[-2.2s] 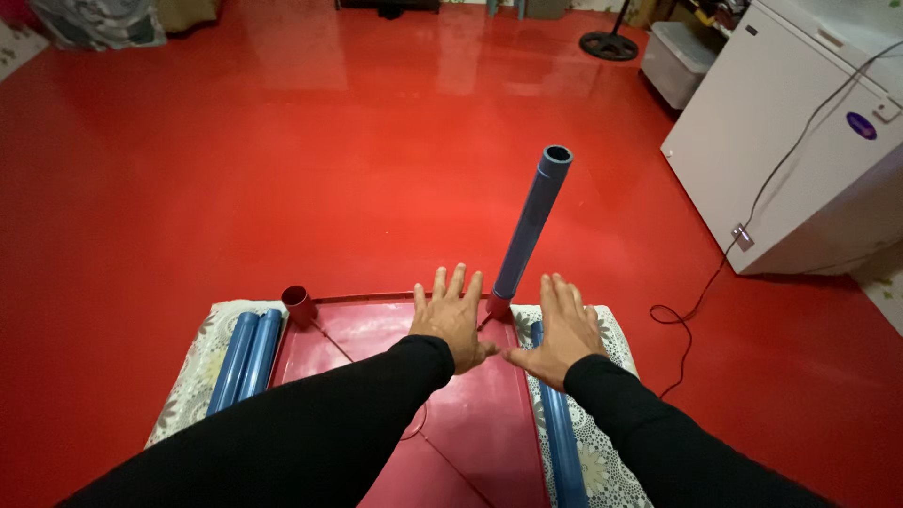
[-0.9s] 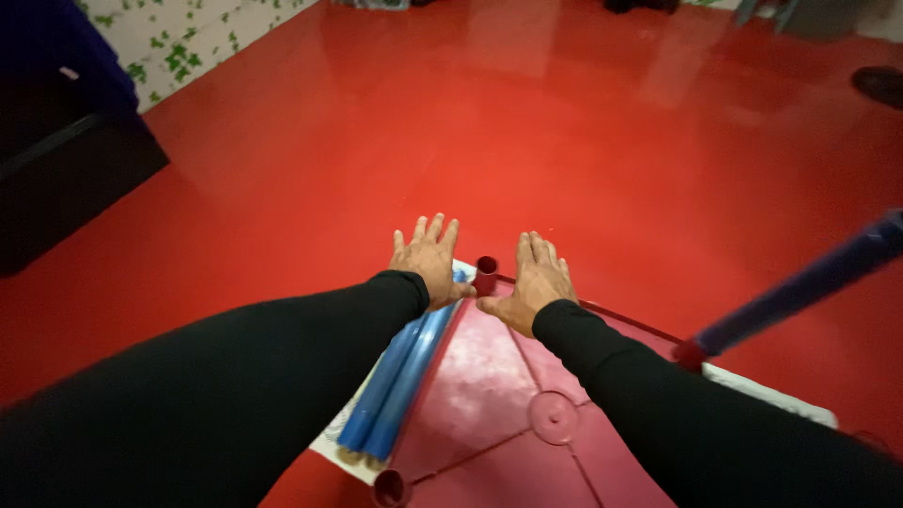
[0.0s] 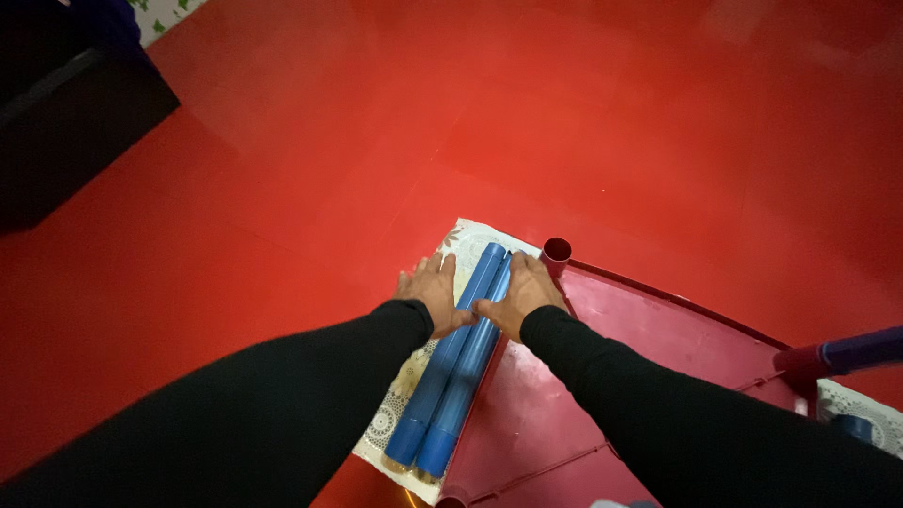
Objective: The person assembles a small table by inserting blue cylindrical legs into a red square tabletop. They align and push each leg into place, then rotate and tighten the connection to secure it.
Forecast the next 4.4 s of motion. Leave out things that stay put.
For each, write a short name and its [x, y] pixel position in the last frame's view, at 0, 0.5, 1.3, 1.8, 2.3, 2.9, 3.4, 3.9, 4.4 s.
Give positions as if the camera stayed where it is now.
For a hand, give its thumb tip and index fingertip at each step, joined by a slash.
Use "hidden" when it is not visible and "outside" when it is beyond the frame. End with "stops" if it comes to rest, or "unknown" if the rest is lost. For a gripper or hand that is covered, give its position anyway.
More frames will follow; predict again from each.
blue cylindrical table leg: [447, 349] [447, 349] [448, 355] [455, 313] [582, 211] [674, 209] [658, 182] [628, 172] [620, 184]
left hand: [476, 324]/[448, 256] [459, 347]/[436, 318] [450, 370]/[446, 343] [460, 333]/[442, 310] [571, 257]/[558, 209] [655, 273]/[654, 208] [671, 199]/[655, 141] [631, 183]/[625, 135] [623, 197]/[614, 159]
right hand: [475, 308]/[521, 256] [462, 323]/[485, 311] [443, 330]/[464, 340] [462, 293]/[481, 284] [588, 187]/[604, 171] [677, 236]/[711, 181] [661, 195]/[690, 130] [638, 171]/[652, 123] [629, 187]/[639, 147]

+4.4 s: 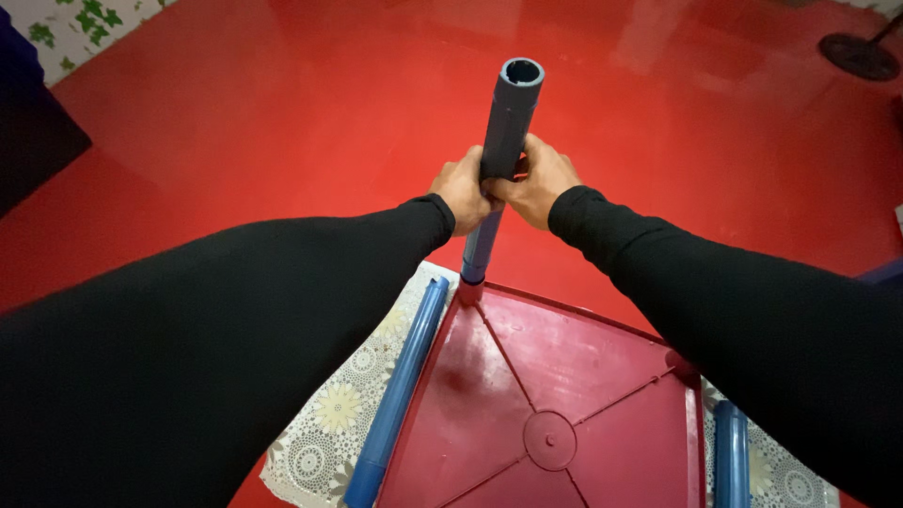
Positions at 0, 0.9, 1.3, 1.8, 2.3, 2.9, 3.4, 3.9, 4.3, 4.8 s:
blue cylindrical table leg: [494, 188] [490, 220] stops
left hand: [497, 198]/[490, 167] [493, 226]/[487, 196] [493, 239]/[487, 196] [509, 192]/[512, 160] [524, 184]/[481, 159] [519, 194]/[485, 169] [499, 214]/[506, 201] [502, 212]/[499, 195] [536, 190]/[495, 184] [532, 184]/[486, 184]
right hand: [492, 187]/[500, 155] [486, 220]/[496, 184] [475, 172]/[515, 146] [480, 154]/[517, 141] [501, 167]/[491, 145] [512, 163]/[487, 142] [479, 161]/[526, 144] [480, 159]/[500, 141] [508, 161]/[483, 143] [512, 161]/[489, 143]

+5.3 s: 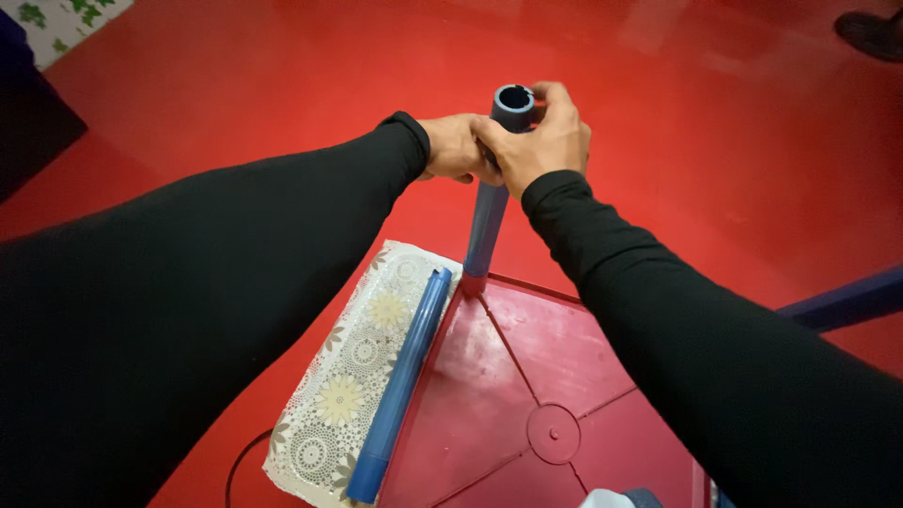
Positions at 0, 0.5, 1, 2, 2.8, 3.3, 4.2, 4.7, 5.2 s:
left hand: [498, 182]/[507, 169] [503, 185]/[511, 165] [526, 187]/[475, 155] [483, 183]/[489, 168] [501, 183]/[485, 150] [522, 178]/[468, 152] [480, 194]/[495, 180] [494, 195]/[491, 177] [527, 184]/[491, 161]
right hand: [483, 127]/[536, 96] [487, 132]/[518, 109] [505, 144]/[483, 106] [469, 139]/[518, 120] [483, 135]/[489, 106] [506, 137]/[486, 114] [466, 142]/[515, 134] [480, 149]/[504, 129] [514, 142]/[496, 121]

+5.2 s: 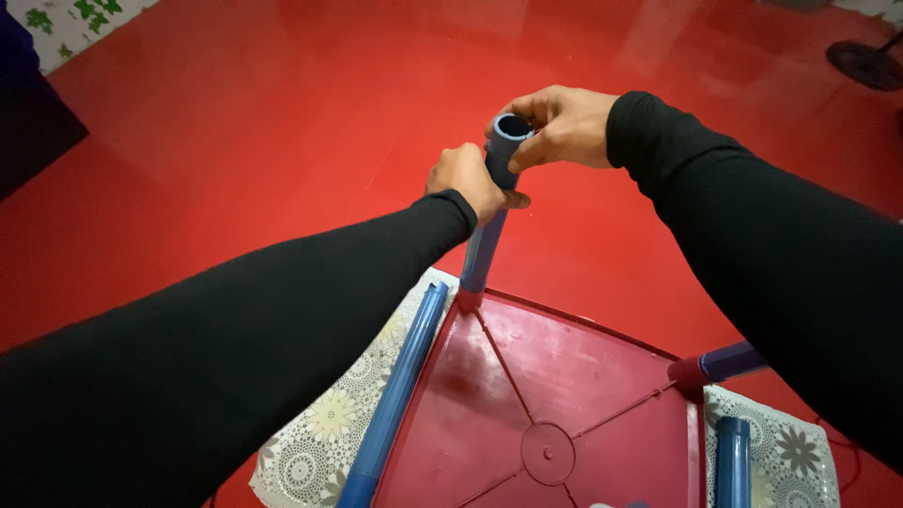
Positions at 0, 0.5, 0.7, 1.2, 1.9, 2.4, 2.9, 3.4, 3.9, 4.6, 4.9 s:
left hand: [525, 205]/[489, 182] [487, 214]/[501, 182] [486, 218]/[497, 198] [495, 210]/[504, 187] [525, 208]/[480, 171] [504, 218]/[505, 182] [491, 214]/[496, 205] [511, 211]/[486, 175] [518, 217]/[476, 174] [492, 222]/[488, 213] [498, 222]/[503, 210]
right hand: [513, 166]/[494, 144] [488, 160]/[519, 97] [484, 145]/[550, 109] [486, 146]/[520, 136] [514, 156]/[497, 128] [476, 156]/[519, 110] [480, 155]/[528, 138] [498, 160]/[488, 124] [513, 169]/[494, 136] [482, 160]/[518, 156] [483, 160]/[519, 155]

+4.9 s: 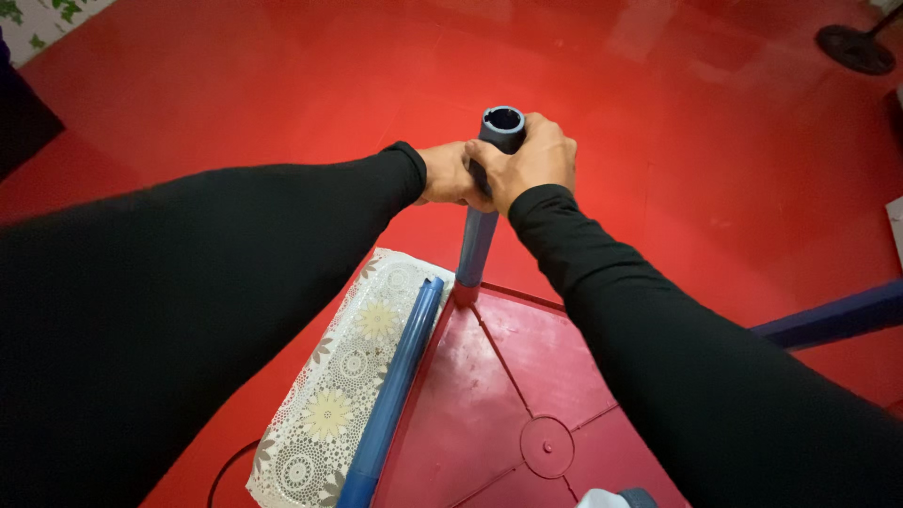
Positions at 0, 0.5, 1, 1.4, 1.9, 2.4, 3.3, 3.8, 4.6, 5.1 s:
left hand: [488, 207]/[493, 196] [501, 198]/[475, 166] [511, 196]/[471, 167] [478, 216]/[492, 196] [488, 207]/[500, 185] [510, 189]/[466, 159] [483, 209]/[489, 197] [488, 206]/[496, 188] [514, 191]/[469, 155] [488, 211]/[490, 179]
right hand: [473, 144]/[509, 139] [492, 151]/[483, 125] [494, 157]/[486, 104] [463, 150]/[526, 120] [474, 146]/[510, 137] [499, 146]/[489, 111] [469, 139]/[522, 124] [476, 141]/[512, 134] [495, 146]/[480, 100] [473, 128]/[529, 103]

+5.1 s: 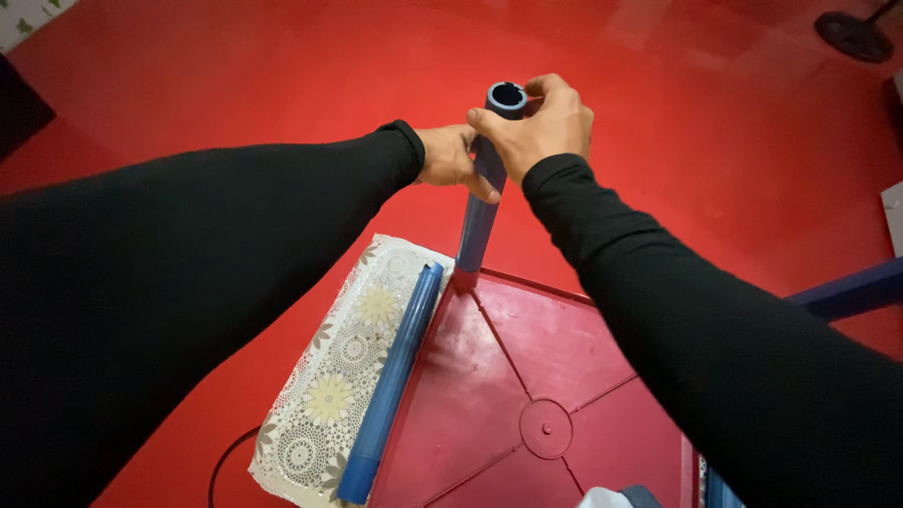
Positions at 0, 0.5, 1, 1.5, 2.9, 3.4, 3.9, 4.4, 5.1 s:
left hand: [491, 199]/[493, 167] [489, 189]/[499, 175] [507, 190]/[486, 147] [521, 184]/[474, 147] [501, 184]/[497, 163] [520, 181]/[472, 151] [499, 197]/[490, 130] [498, 181]/[511, 166] [515, 169]/[489, 134]
right hand: [478, 115]/[534, 90] [476, 118]/[513, 112] [492, 128]/[499, 93] [505, 129]/[490, 92] [482, 131]/[510, 113] [506, 138]/[495, 114] [484, 122]/[541, 68] [486, 118]/[523, 112] [500, 120]/[505, 83]

